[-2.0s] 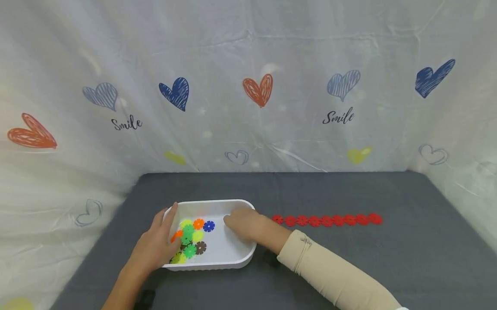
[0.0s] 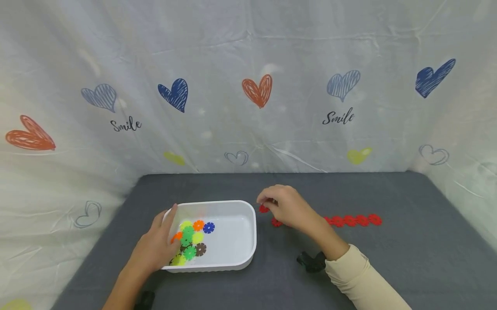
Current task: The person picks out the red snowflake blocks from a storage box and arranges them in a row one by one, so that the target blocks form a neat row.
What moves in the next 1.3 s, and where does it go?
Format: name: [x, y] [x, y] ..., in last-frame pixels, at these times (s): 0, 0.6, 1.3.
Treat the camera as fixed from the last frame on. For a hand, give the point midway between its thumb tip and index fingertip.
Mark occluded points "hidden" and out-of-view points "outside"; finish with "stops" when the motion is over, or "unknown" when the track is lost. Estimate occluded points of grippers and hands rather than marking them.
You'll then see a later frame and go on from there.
red snowflake block: [264, 208] [298, 209] [351, 218]
right hand: [259, 205] [298, 208] [349, 214]

